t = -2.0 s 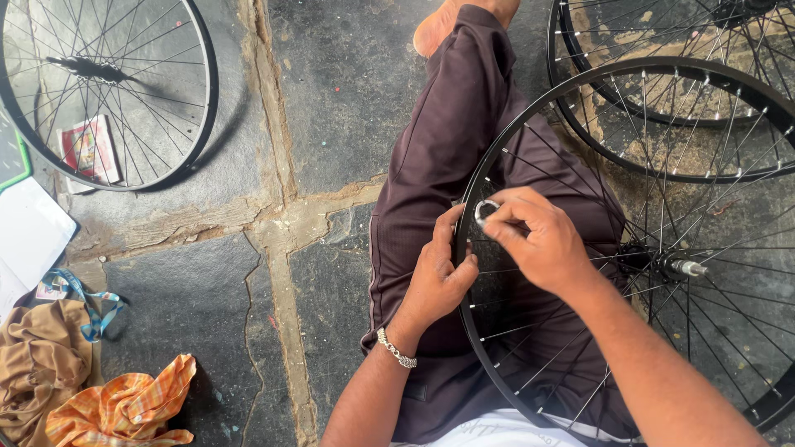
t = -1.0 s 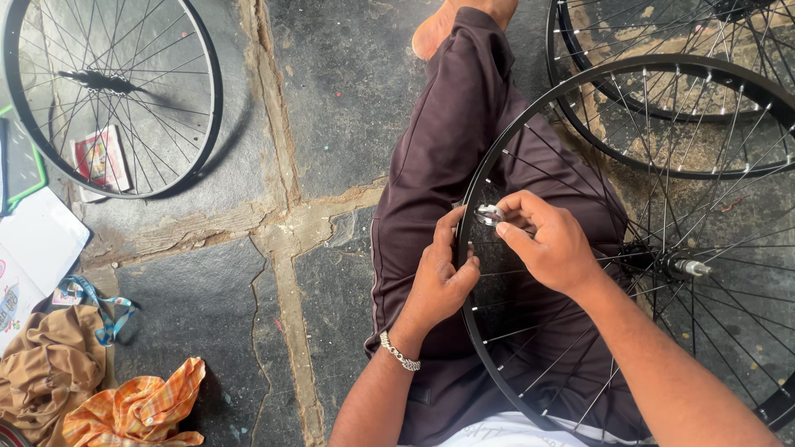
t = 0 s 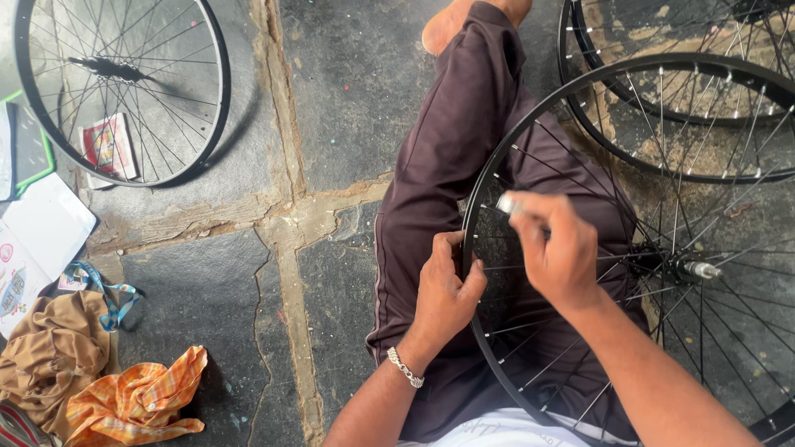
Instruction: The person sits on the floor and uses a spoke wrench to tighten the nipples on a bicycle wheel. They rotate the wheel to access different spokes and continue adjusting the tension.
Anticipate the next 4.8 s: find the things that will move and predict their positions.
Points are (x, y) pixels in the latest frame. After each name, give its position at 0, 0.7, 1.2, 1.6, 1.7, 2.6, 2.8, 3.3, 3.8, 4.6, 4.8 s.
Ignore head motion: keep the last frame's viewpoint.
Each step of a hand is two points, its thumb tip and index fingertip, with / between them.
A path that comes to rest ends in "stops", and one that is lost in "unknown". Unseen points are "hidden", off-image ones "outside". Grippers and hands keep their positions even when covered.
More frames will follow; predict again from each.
round silver spoke wrench: (508, 204) (489, 218) (496, 213) (495, 217) stops
left hand: (478, 261)/(466, 239) (479, 244)/(467, 225) (484, 241)/(472, 219) stops
right hand: (513, 210)/(521, 203) (498, 223)/(494, 210) (505, 219)/(500, 208) (495, 230)/(500, 216) (496, 228)/(510, 210) (493, 223)/(510, 198) (494, 223)/(504, 192) (494, 229)/(497, 221) (492, 228)/(496, 198) (493, 230)/(500, 223) (492, 224)/(503, 202)

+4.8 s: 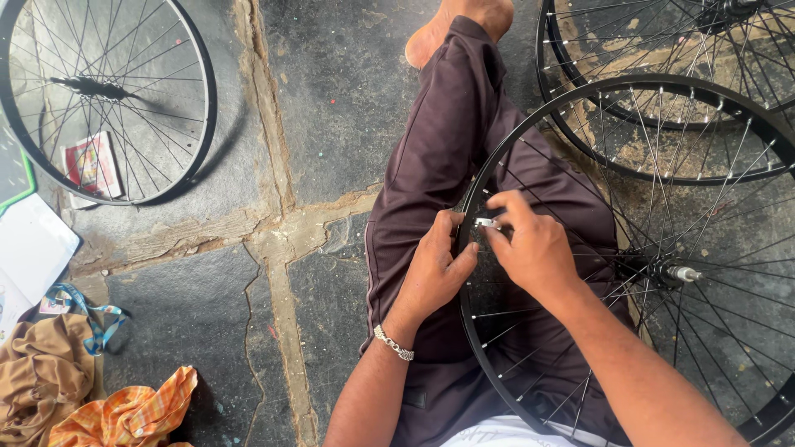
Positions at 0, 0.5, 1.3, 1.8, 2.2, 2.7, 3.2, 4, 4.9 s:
right hand: (485, 227)/(495, 206) (486, 240)/(489, 214) (486, 227)/(491, 219) (489, 231)/(495, 214) (488, 236)/(499, 226) (485, 236)/(494, 216) (494, 238)/(493, 225) (492, 226)/(497, 223) (485, 237)/(495, 211)

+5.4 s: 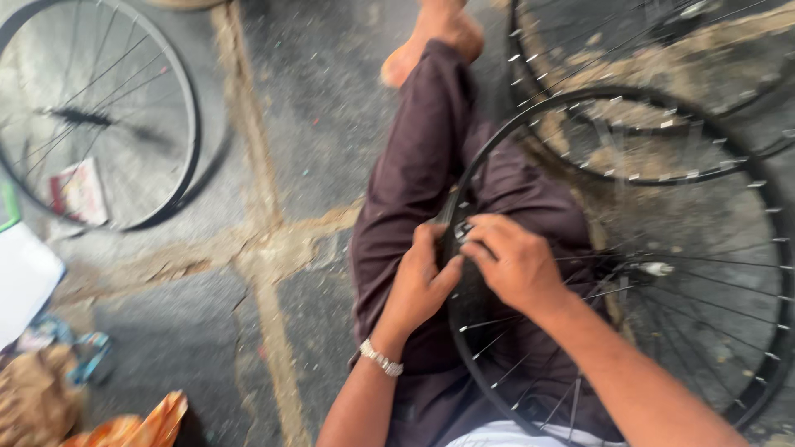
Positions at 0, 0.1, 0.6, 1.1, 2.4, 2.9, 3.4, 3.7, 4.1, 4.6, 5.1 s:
black spoked bicycle wheel: (619, 266) (634, 257) (622, 263) (614, 262) (551, 271) (568, 274) (586, 278) (595, 280) (609, 291) (620, 287) (622, 285)
round silver spoke wrench: (463, 230) (470, 228) (475, 199) (480, 190) (482, 238) (479, 234) (477, 229) (476, 227) (479, 230) (487, 233) (486, 227)
left hand: (460, 258)/(446, 228) (465, 253)/(449, 219) (460, 249)/(448, 228) (450, 245)/(438, 233) (463, 266)/(450, 245) (478, 251)/(465, 232) (481, 252)/(462, 230) (458, 250)/(442, 232) (465, 252)/(452, 233) stops
right hand: (466, 247)/(474, 233) (471, 244)/(479, 231) (475, 220)/(485, 213) (485, 199)/(488, 189) (492, 240)/(485, 233) (463, 239)/(467, 228) unknown

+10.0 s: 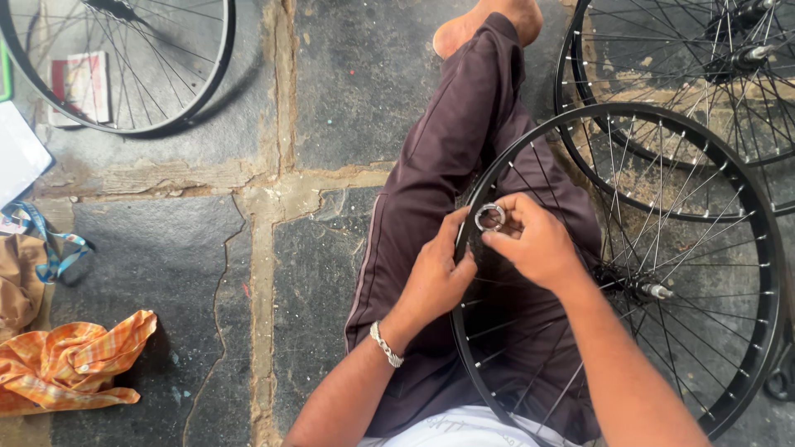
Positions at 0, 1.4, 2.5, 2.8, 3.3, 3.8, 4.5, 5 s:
black spoked bicycle wheel: (622, 282) (624, 296) (624, 297) (624, 297) (624, 287) (622, 290) (621, 297) (623, 298)
round silver spoke wrench: (489, 217) (488, 230) (483, 235) (485, 234) (490, 233) (493, 234) (489, 244) (487, 241)
left hand: (472, 251)/(469, 208) (473, 246)/(462, 221) (472, 248)/(463, 224) (474, 248)/(464, 224) (481, 248)/(473, 222) (479, 250)/(471, 224) (476, 252)/(466, 234) (477, 253)/(466, 235)
right hand: (487, 235)/(495, 215) (492, 231)/(496, 228) (491, 228)/(494, 221) (496, 230)/(490, 230) (490, 239)/(499, 222) (487, 251)/(492, 236) (487, 251)/(493, 243) (488, 253)/(493, 231)

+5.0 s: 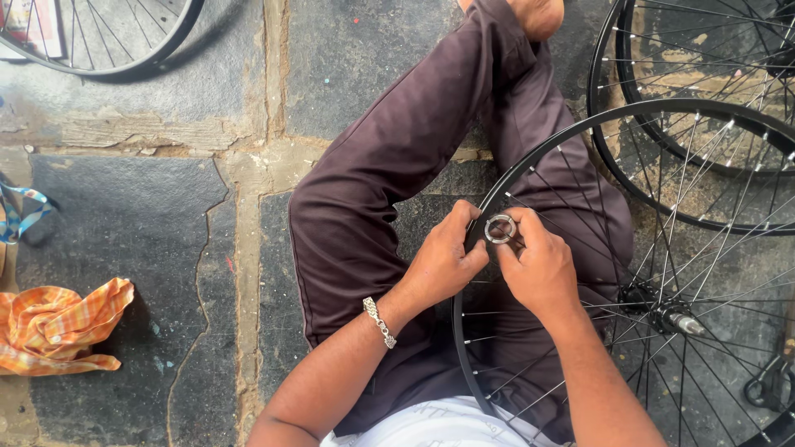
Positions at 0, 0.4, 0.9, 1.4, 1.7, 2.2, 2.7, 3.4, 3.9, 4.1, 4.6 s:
right hand: (499, 241)/(507, 217) (500, 243)/(502, 219) (493, 240)/(504, 214) (496, 240)/(499, 226) (497, 244)/(499, 224) (507, 233)/(498, 234) (495, 235)/(499, 224) (507, 232)/(499, 229) (491, 239)/(504, 218) stops

